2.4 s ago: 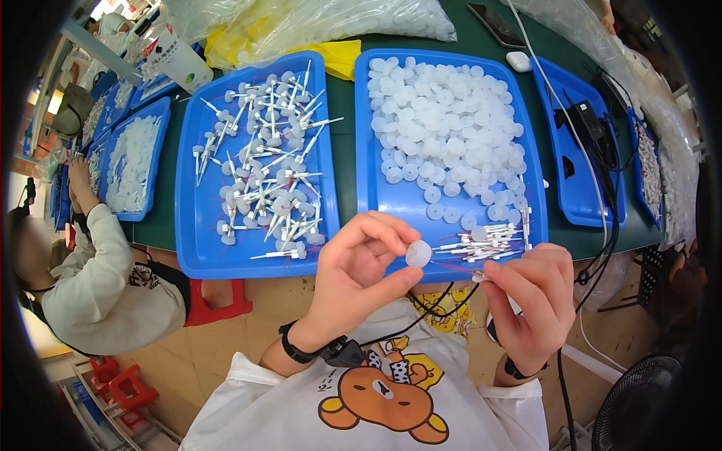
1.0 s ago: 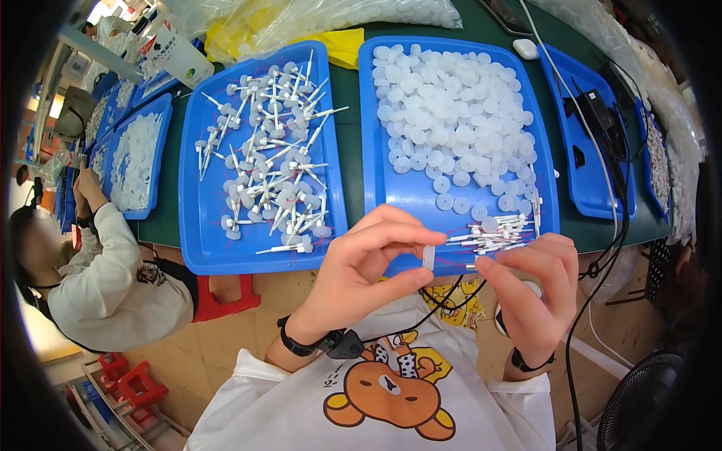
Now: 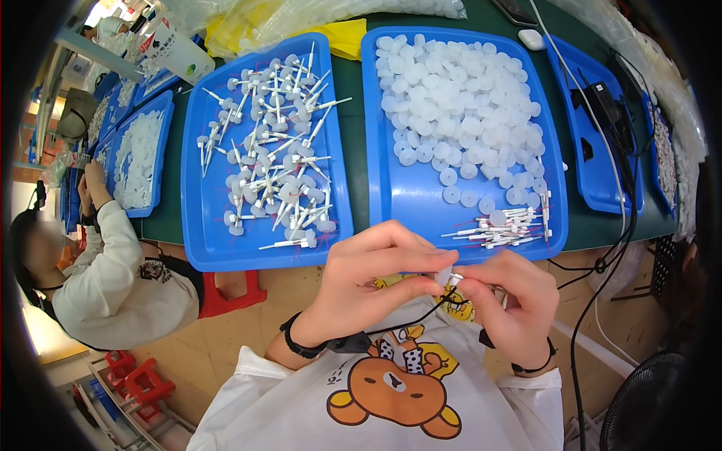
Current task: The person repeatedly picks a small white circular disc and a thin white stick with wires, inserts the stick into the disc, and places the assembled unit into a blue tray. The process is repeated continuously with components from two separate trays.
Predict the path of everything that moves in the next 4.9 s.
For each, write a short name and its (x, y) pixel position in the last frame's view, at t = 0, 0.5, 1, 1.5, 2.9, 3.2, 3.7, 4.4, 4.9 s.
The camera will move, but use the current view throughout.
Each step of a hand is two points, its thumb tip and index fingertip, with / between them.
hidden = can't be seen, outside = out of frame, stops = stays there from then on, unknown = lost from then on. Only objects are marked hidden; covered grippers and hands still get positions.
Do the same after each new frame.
white plastic disc: (443, 274) (411, 288) hidden hidden hidden hidden hidden hidden hidden
white stick with wires: (474, 285) (435, 296) hidden hidden hidden hidden hidden hidden hidden
white plastic disc: hidden hidden hidden hidden (426, 244) (435, 251) (436, 266) (429, 269) (424, 283)
white stick with wires: hidden hidden hidden hidden (546, 251) (518, 285) (478, 282) (459, 280) (447, 290)
left hand: (434, 292)/(445, 261) (399, 299)/(412, 273) (344, 236)/(350, 201) (446, 210)/(459, 187) (412, 254)/(430, 220) (415, 259)/(437, 227) (425, 279)/(444, 240) (421, 285)/(432, 250) (412, 296)/(427, 268)
right hand: (455, 287)/(457, 270) (426, 292)/(417, 282) (515, 230)/(513, 214) (512, 226)/(510, 213) (531, 254)/(547, 240) (505, 298)/(524, 275) (466, 281)/(477, 271) (456, 290)/(458, 275) (451, 289)/(429, 297)

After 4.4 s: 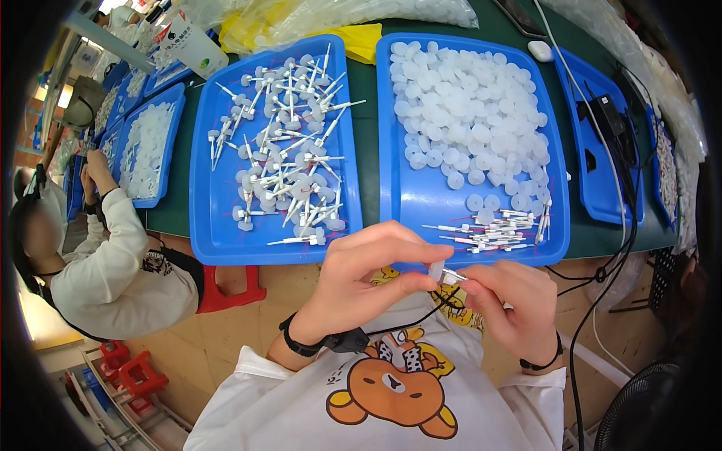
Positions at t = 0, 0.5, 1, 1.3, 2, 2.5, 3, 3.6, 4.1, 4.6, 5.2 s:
white plastic disc: (437, 269) (431, 284) hidden hidden hidden hidden hidden hidden hidden hidden hidden
white stick with wires: (465, 282) (453, 291) hidden hidden hidden hidden hidden hidden hidden hidden hidden
white plastic disc: hidden hidden hidden hidden (440, 228) (421, 223) (420, 230) (443, 263) (430, 304) hidden hidden
white stick with wires: hidden hidden hidden hidden hidden (492, 228) (471, 245) (467, 266) (448, 306) hidden hidden
left hand: (427, 286)/(440, 251) (418, 296)/(434, 269) (300, 211)/(283, 174) (432, 235)/(444, 215) (433, 228)/(448, 220) (419, 235)/(418, 203) (417, 245)/(417, 211) (443, 292)/(444, 247) (427, 318)/(435, 293) (292, 219)/(273, 196) (449, 216)/(473, 187)
right hand: (462, 291)/(464, 277) (456, 290)/(435, 298) (510, 231)/(512, 221) (496, 230)/(498, 211) (493, 222)/(493, 213) (483, 239)/(482, 214) (474, 265)/(454, 241) (463, 272)/(474, 255) (447, 299)/(435, 308) (514, 225)/(514, 214) (517, 219)/(515, 209)

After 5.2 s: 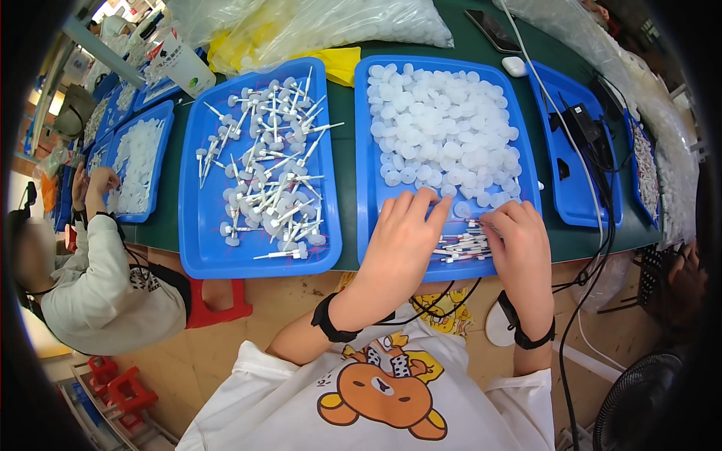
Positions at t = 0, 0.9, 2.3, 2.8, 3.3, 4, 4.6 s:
white plastic disc: hidden (445, 206) (458, 240) (456, 252) (450, 288) hidden hidden
white stick with wires: hidden (472, 220) (479, 240) (472, 255) (465, 289) hidden hidden
left hand: (424, 229)/(446, 201) (435, 223)/(448, 188) (450, 256)/(457, 227) (445, 262)/(457, 239) (434, 295)/(441, 266) (417, 225)/(425, 202) (431, 210)/(433, 188)
right hand: (490, 229)/(488, 219) (483, 240)/(466, 213) (470, 249)/(480, 234) (463, 263)/(467, 254) (461, 276)/(446, 281) (484, 226)/(485, 218) (496, 231)/(493, 211)

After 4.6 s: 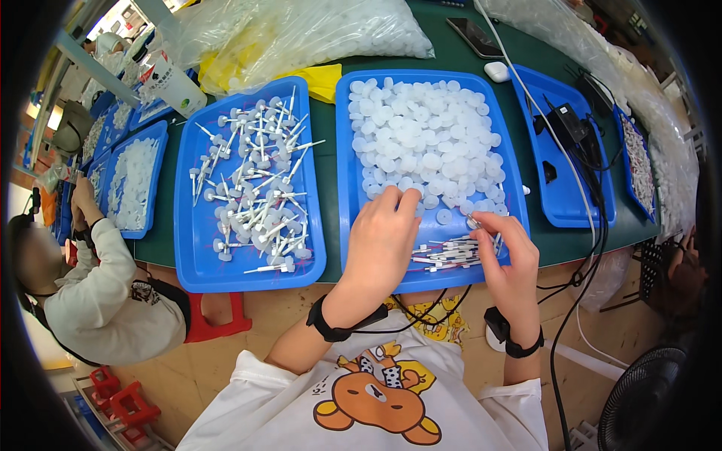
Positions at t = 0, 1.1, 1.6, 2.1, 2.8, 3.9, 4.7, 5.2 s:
white plastic disc: hidden (437, 227) (445, 242) (448, 264) (301, 251) hidden hidden hidden
white stick with wires: (478, 227) (471, 241) (464, 245) (463, 269) (320, 236) hidden hidden hidden
white plastic disc: hidden hidden hidden hidden hidden hidden (220, 253) (248, 232)
left hand: (415, 220)/(416, 199) (439, 241)/(440, 215) (443, 261)/(450, 234) (442, 276)/(446, 262) (311, 260)/(292, 235) (420, 225)/(430, 208) (224, 262)/(213, 246) (211, 221)/(208, 206)
right hand: (480, 238)/(476, 219) (481, 269)/(465, 236) (469, 262)/(464, 237) (460, 271)/(453, 268) (445, 280)/(441, 253) (469, 240)/(471, 231) (507, 244)/(508, 239) (509, 240)/(513, 237)

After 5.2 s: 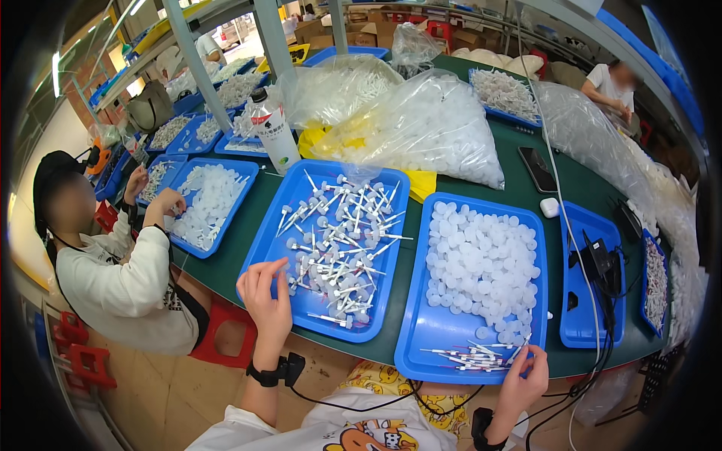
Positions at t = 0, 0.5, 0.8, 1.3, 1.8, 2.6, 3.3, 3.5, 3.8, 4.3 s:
white plastic disc: (325, 301) (365, 291) (391, 284) (478, 243) (473, 250) (470, 250) (462, 248) (462, 247) (465, 250) (472, 248)
white stick with wires: (521, 347) (520, 345) (525, 319) (532, 251) (526, 236) (527, 243) (522, 253) (514, 255) (512, 250) (506, 263)
left hand: (281, 275)/(284, 262) (292, 258)/(295, 246) (383, 292)/(393, 274) (477, 253)/(479, 240) (468, 248)/(473, 244) (471, 253)/(469, 243) (459, 234)/(461, 240) (459, 236)/(465, 237) (459, 238)/(466, 240) (463, 245)/(471, 240)
right hand: (526, 351)/(529, 350) (525, 347)/(529, 345) (545, 343)/(550, 329) (540, 261)/(523, 244) (529, 222)/(508, 213) (533, 239)/(514, 240) (513, 258)/(505, 248) (507, 260)/(498, 249) (507, 255)/(497, 244) (497, 269)/(492, 255)

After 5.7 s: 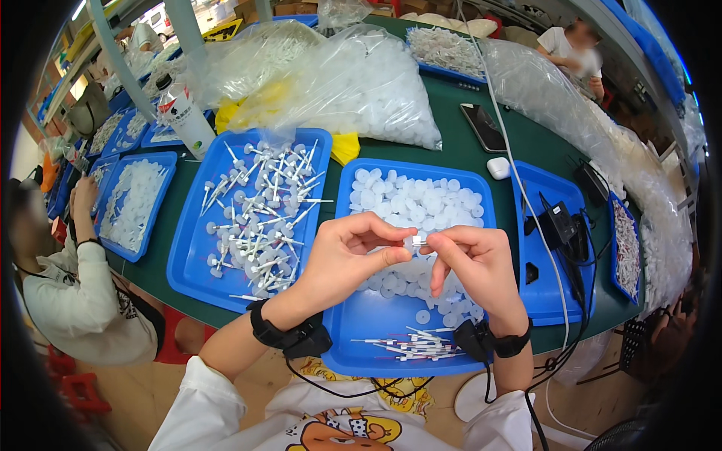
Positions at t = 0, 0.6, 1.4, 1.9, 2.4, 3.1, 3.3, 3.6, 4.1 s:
white plastic disc: hidden hidden hidden hidden hidden (413, 323) (384, 338) (381, 341) (379, 347)
white stick with wires: hidden hidden hidden (480, 280) (476, 279) (500, 320) (463, 352) (431, 373) (421, 375)
left hand: (405, 257)/(404, 239) (243, 242)/(229, 215) (386, 333)/(387, 315) (385, 332)/(383, 316) (406, 323)/(412, 302) (404, 332)/(412, 317) (381, 349)/(388, 322) (373, 353)/(385, 325) (371, 356)/(382, 330)
right hand: (431, 242)/(421, 253) (482, 201)/(455, 210) (450, 322)/(441, 278) (493, 277)/(488, 265) (485, 287)/(488, 283) (498, 337)/(507, 317) (461, 369)/(457, 348) (434, 381)/(426, 363) (424, 386)/(415, 369)

